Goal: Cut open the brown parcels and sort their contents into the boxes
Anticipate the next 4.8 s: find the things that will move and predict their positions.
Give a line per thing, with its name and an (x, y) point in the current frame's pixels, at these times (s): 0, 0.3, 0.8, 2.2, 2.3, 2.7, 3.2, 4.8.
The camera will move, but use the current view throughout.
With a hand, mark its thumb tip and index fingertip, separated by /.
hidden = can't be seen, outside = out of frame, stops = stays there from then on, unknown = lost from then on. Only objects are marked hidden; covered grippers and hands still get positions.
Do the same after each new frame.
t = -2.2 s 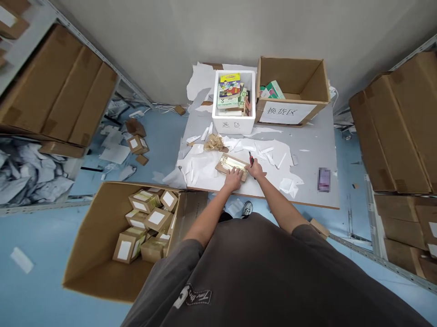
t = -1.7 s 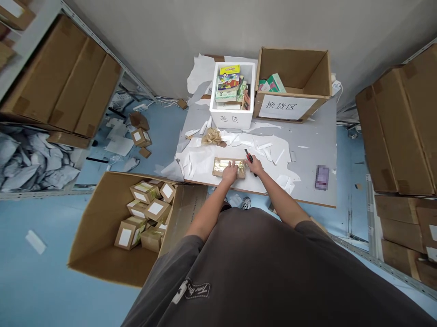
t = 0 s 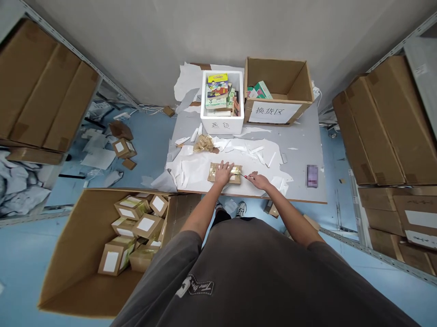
red and black utility knife: (251, 179) (248, 177) (266, 168) (246, 166) (244, 165) (244, 163) (248, 170) (252, 181)
left hand: (232, 174)/(234, 163) (233, 175)/(233, 165) (233, 176)/(233, 167) (221, 184)/(227, 180) (228, 185)/(229, 177) (234, 186)/(233, 175) (233, 185)/(234, 176) (232, 179)/(233, 168)
right hand: (247, 176)/(248, 180) (246, 179)/(247, 177) (263, 171)/(265, 170) unknown

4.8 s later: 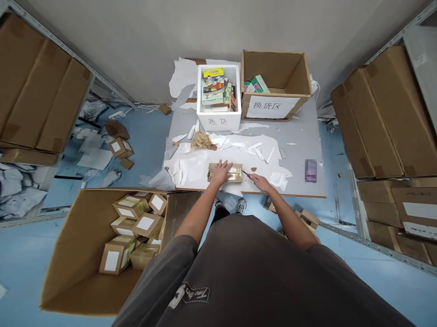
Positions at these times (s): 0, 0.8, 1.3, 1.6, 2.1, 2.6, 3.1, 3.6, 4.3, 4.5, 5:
small brown taped parcel: (225, 173) (225, 172) (226, 173) (226, 173) (225, 174) (209, 165) stops
red and black utility knife: (251, 177) (246, 174) (270, 165) (269, 175) stops
left hand: (231, 176)/(232, 164) (231, 170)/(231, 162) (231, 171)/(231, 165) (230, 171)/(230, 164) (230, 171)/(231, 164) (206, 174)/(203, 167) (196, 174)/(198, 166) (205, 181)/(203, 182) (206, 188)/(209, 184) (205, 189)/(209, 184) (204, 186)/(204, 184)
right hand: (250, 174)/(250, 178) (247, 176)/(247, 173) (266, 165)/(267, 165) (271, 166)/(269, 172) (242, 176)/(247, 171) unknown

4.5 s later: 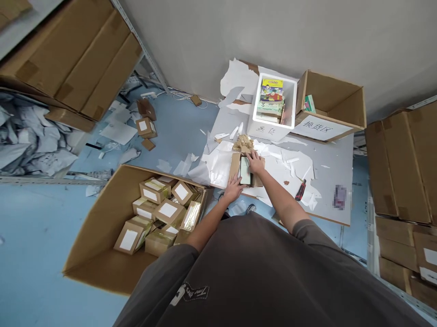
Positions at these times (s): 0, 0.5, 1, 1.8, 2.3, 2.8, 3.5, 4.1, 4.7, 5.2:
green and pink product box: (245, 170) (246, 166) (246, 164) (280, 180) (282, 179) (283, 177) (282, 177) (282, 177) (282, 180) (302, 184)
white tumbler with metal lid: hidden hidden hidden hidden hidden (282, 176) (282, 176) (283, 176) (303, 170) (320, 161)
left hand: (241, 190)/(245, 186) (241, 187)/(242, 185) (240, 185)/(242, 182) (269, 195)/(277, 181) (278, 184)/(282, 174) (275, 179)/(281, 170) (280, 185)/(283, 169) (280, 185)/(280, 171) (283, 187)/(281, 167) (316, 178)/(310, 152)
right hand: (250, 166)/(246, 152) (239, 180)/(240, 168) (241, 178)/(240, 166) (280, 179)/(279, 175) (290, 177)/(287, 172) (287, 176)/(286, 169) (284, 180)/(283, 173) (282, 182)/(284, 177) (306, 170)/(312, 165) (339, 162)/(339, 151)

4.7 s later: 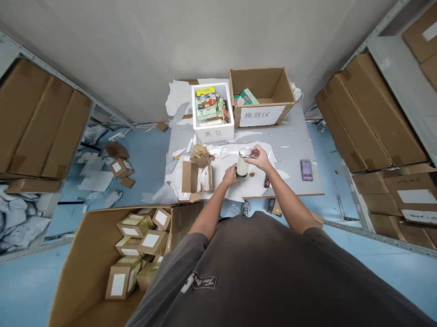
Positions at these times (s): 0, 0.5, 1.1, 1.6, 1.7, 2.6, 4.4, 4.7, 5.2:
white tumbler with metal lid: (243, 162) (244, 149) (242, 143) (245, 145) (245, 143) (247, 148) (248, 156) (244, 162) (241, 169)
left hand: (244, 182)/(237, 164) (249, 165)/(238, 143) (247, 162)/(234, 139) (250, 167)/(235, 136) (251, 167)/(234, 135) (252, 169)/(235, 139) unknown
right hand: (243, 161)/(251, 153) (248, 147)/(254, 135) (239, 159)/(242, 138) (241, 159)/(246, 134) (240, 157)/(249, 134) (243, 162)/(248, 139) (245, 158)/(252, 145) (240, 165)/(247, 150) (238, 175)/(240, 161)

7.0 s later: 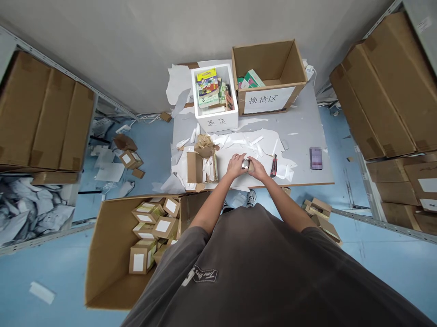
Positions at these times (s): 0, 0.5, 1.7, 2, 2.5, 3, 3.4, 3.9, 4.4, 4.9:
small brown taped parcel: (203, 168) (203, 168) (203, 168) (203, 168) (203, 168) (203, 168) (203, 168) (203, 168) (207, 169) (212, 171)
green and pink product box: (246, 166) (244, 165) (244, 165) (245, 165) (246, 141) (261, 71) (280, 70) stops
left hand: (245, 169)/(246, 154) (243, 166)/(241, 159) (240, 174)/(237, 159) (245, 172)/(241, 159) (243, 150)/(240, 135) (263, 76)/(258, 51) (270, 70)/(264, 42) (227, 103)/(223, 78) (199, 177)/(202, 167) (204, 188)/(208, 187)
right hand: (249, 172)/(246, 158) (247, 170)/(250, 157) (247, 175)/(246, 156) (244, 171)/(244, 160) (241, 150)/(244, 136) (258, 73)/(262, 54) (277, 70)/(287, 43) (247, 93)/(251, 66) (202, 172)/(194, 159) (218, 186)/(218, 184)

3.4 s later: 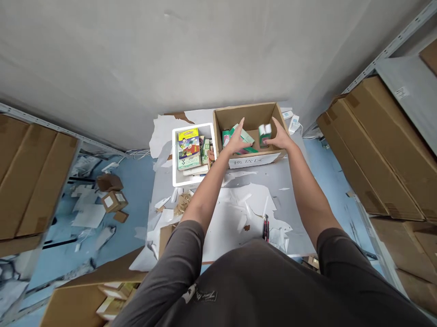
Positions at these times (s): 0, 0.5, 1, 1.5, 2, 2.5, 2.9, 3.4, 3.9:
small brown taped parcel: (166, 238) (166, 238) (182, 254) (192, 249) (266, 277) outside outside hidden hidden
left hand: (254, 142)/(246, 118) (207, 185)/(201, 162) (177, 262)/(181, 248) (183, 274)/(188, 271) (252, 299)/(257, 298) outside outside outside outside
right hand: (262, 142)/(270, 116) (228, 179)/(230, 153) (179, 260)/(170, 243) (202, 267)/(201, 265) (274, 301)/(275, 301) outside outside outside/(231, 323) outside

